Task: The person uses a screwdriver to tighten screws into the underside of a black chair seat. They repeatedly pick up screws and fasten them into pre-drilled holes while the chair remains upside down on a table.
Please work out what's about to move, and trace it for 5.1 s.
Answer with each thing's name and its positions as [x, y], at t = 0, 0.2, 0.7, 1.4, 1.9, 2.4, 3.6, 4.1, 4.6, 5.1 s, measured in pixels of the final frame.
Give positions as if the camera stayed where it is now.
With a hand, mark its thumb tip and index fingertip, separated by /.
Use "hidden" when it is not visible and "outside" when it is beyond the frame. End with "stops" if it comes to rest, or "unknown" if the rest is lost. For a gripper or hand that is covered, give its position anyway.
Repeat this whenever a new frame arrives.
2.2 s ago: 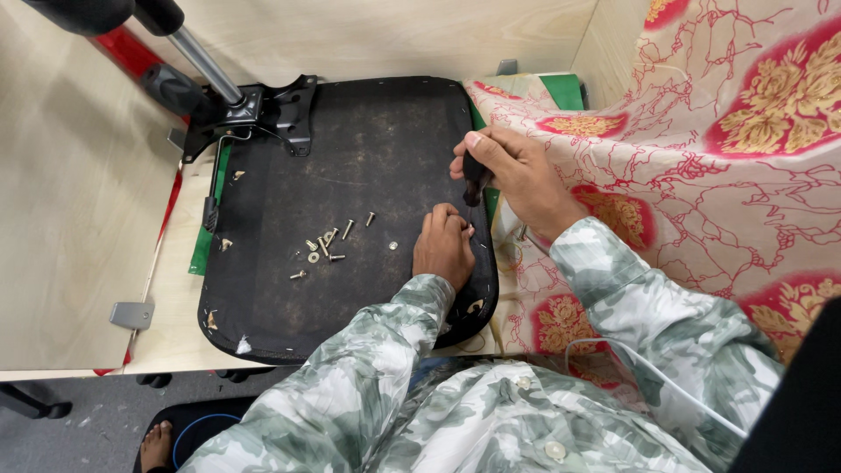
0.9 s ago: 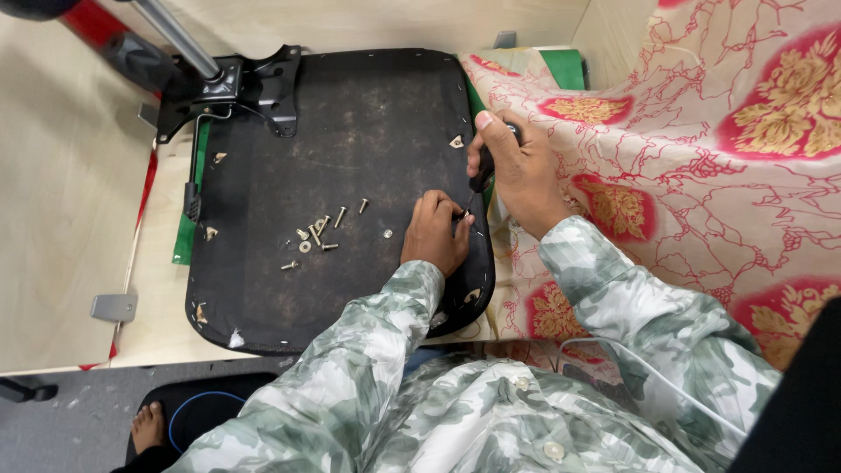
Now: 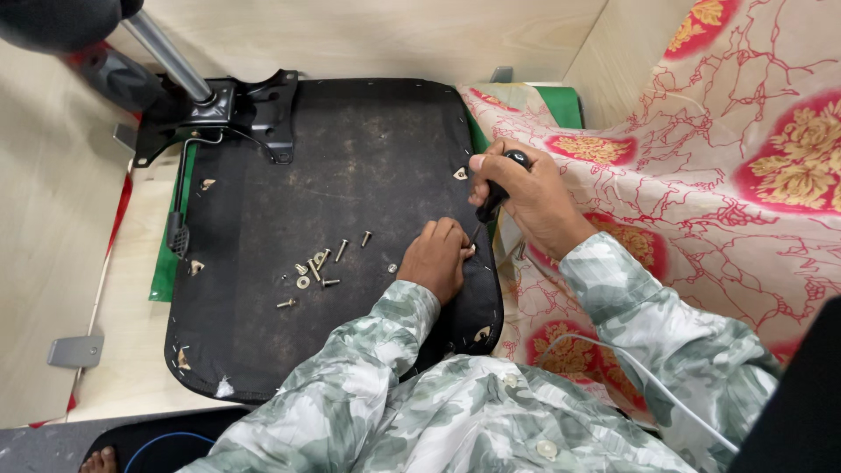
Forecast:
black-handled screwdriver: [497, 193] [493, 195] [486, 193] [498, 214] [486, 205] [491, 195] [481, 199] [481, 207] [491, 205] [495, 203]
left hand: [470, 252]/[464, 247] [470, 251]/[463, 246] [472, 253]/[460, 244] [458, 256]/[462, 241] [464, 250]/[458, 218] [464, 251]/[459, 222] [463, 258]/[458, 227] [465, 245]/[462, 222] [470, 251]/[470, 225] [470, 263]/[469, 229]
right hand: [479, 160]/[486, 176] [475, 161]/[481, 178] [493, 148]/[468, 172] [484, 181]/[492, 184] [494, 171]/[474, 189] [481, 154]/[478, 182] [490, 149]/[461, 170] [467, 175]/[487, 187] [484, 172]/[472, 183] [492, 162]/[473, 174]

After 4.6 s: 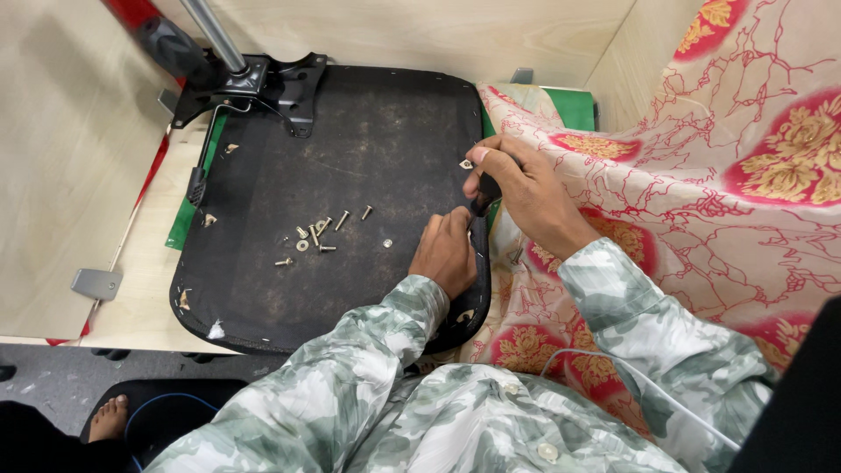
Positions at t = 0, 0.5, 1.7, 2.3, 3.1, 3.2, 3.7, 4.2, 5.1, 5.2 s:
black-handled screwdriver: [488, 189] [492, 187] [485, 186] [477, 192] [482, 182] [484, 182] [487, 184] [480, 191] [468, 196] [471, 196]
right hand: [484, 155]/[472, 166] [493, 145]/[474, 157] [474, 147]/[463, 163] [464, 158]/[474, 165] [490, 145]/[473, 153] [485, 151]/[479, 157] [482, 136]/[472, 150] [471, 154]/[478, 158] [453, 175]/[462, 167] [448, 173]/[457, 174]

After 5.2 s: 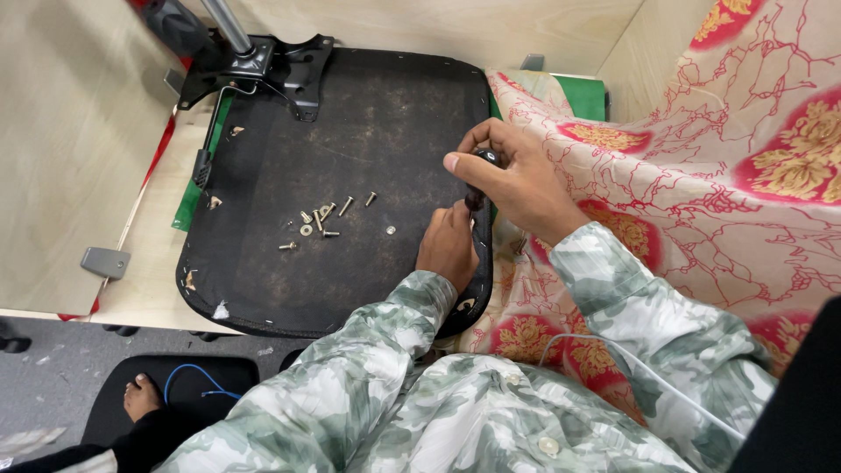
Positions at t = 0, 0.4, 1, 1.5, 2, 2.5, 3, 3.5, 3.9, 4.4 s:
black-handled screwdriver: [477, 184] [483, 178] [464, 193] [490, 175] [495, 170] [489, 176] [491, 165] [487, 170] [482, 172] [491, 172]
right hand: [454, 160]/[463, 162] [484, 132]/[471, 161] [433, 177]/[450, 177] [493, 125]/[482, 133] [485, 130]/[479, 137] [486, 128]/[474, 144] [508, 115]/[479, 129] [487, 135]/[476, 145] [482, 132]/[475, 144] [498, 120]/[476, 131]

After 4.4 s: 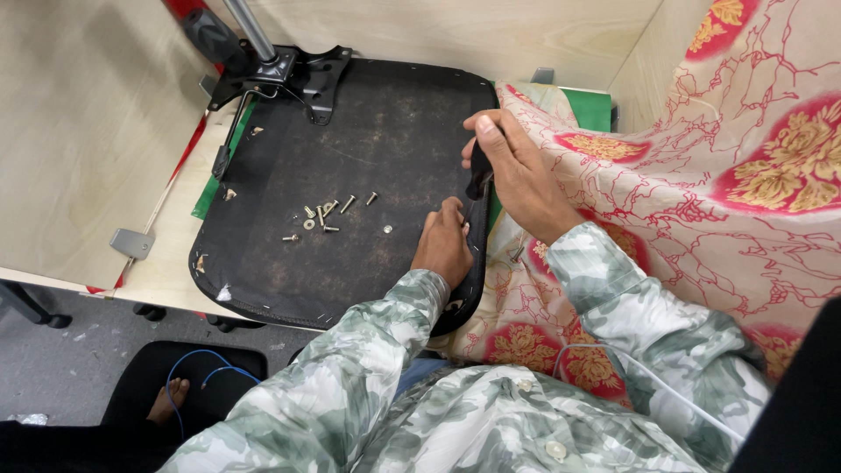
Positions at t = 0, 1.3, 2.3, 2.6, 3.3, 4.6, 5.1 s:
left hand: [462, 226]/[460, 208] [463, 246]/[459, 201] [450, 234]/[455, 207] [455, 235]/[447, 202] [458, 235]/[451, 210] [459, 229]/[465, 209] [456, 229]/[458, 205]
right hand: [485, 121]/[467, 132] [478, 131]/[467, 144] [478, 132]/[462, 124] [489, 131]/[460, 127] [484, 136]/[480, 153] [473, 125]/[466, 153] [488, 114]/[471, 140]

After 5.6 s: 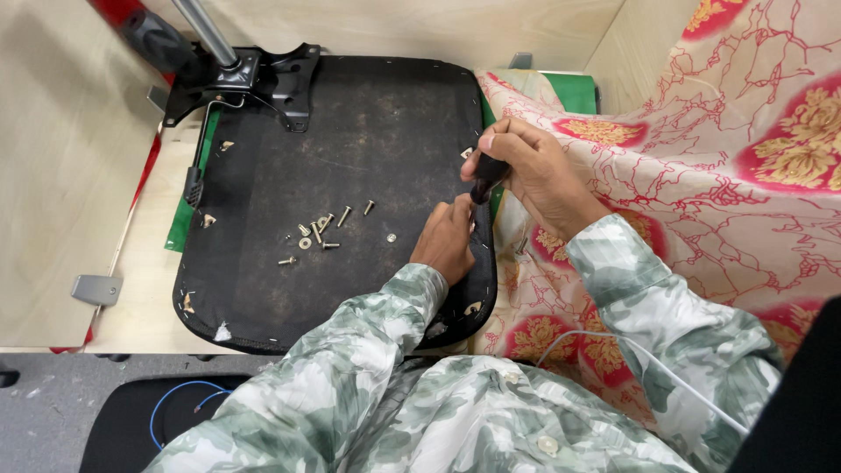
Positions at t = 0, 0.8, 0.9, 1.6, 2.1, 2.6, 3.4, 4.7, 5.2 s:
right hand: [490, 134]/[483, 147] [493, 120]/[477, 146] [492, 124]/[478, 140] [493, 130]/[476, 145] [484, 129]/[470, 150] [508, 125]/[476, 142] [520, 118]/[499, 162] [502, 132]/[474, 146] [477, 161]/[466, 172]

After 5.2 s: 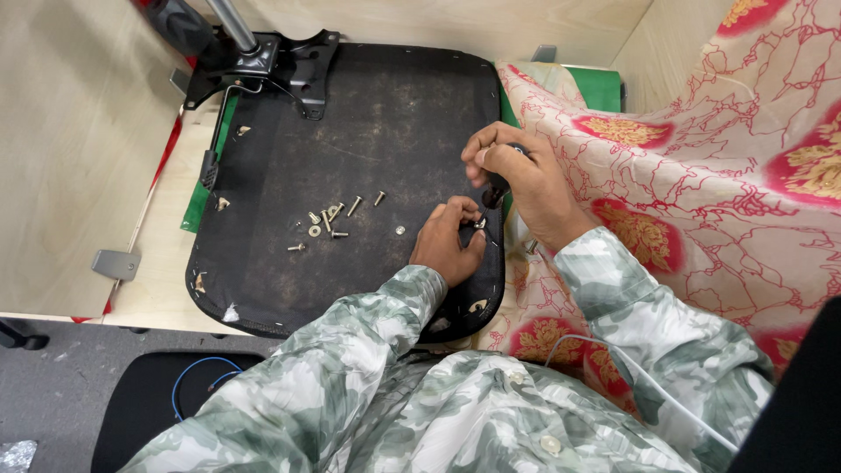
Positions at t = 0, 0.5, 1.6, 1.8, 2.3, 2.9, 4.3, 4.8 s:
black-handled screwdriver: [498, 183] [502, 163] [515, 167] [518, 157] [507, 175] [514, 165] [508, 178] [511, 174]
left hand: [480, 236]/[471, 209] [475, 231]/[469, 206] [479, 233]/[473, 207] [476, 230]/[469, 204] [477, 232]/[471, 208] [480, 235]/[473, 209] [492, 234]/[487, 207] [497, 236]/[491, 206]
right hand: [486, 152]/[474, 163] [524, 115]/[485, 135] [519, 112]/[506, 150] [548, 105]/[511, 122] [505, 137]/[516, 154] [531, 104]/[508, 154] [514, 136]/[497, 159] [514, 129]/[495, 160]

